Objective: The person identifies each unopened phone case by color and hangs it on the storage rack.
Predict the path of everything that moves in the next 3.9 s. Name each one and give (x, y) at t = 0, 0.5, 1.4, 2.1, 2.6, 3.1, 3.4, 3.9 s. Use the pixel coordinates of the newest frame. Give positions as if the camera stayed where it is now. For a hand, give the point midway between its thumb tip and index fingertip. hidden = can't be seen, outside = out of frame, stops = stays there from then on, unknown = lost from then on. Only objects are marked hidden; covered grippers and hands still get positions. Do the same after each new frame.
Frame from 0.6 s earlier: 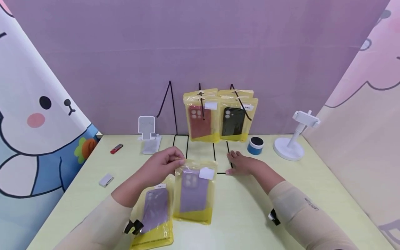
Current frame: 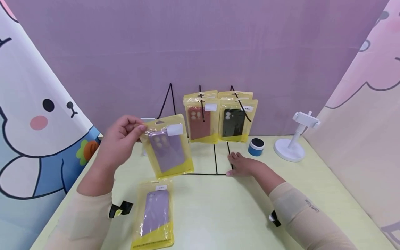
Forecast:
purple phone case in yellow pouch: (168, 147) (165, 142) (165, 131) (170, 117) (171, 113) (172, 114) (169, 112) (169, 112)
left hand: (144, 127) (144, 122) (148, 115) (151, 104) (153, 99) (149, 99) (147, 114) (153, 170)

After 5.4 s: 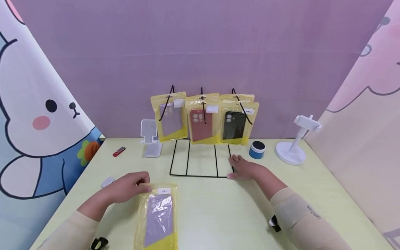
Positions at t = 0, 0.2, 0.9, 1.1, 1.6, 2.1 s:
purple phone case in yellow pouch: (157, 218) (157, 213) (160, 167) (161, 161) (164, 143) (168, 136)
left hand: (147, 189) (149, 180) (147, 151) (146, 140) (147, 122) (150, 120)

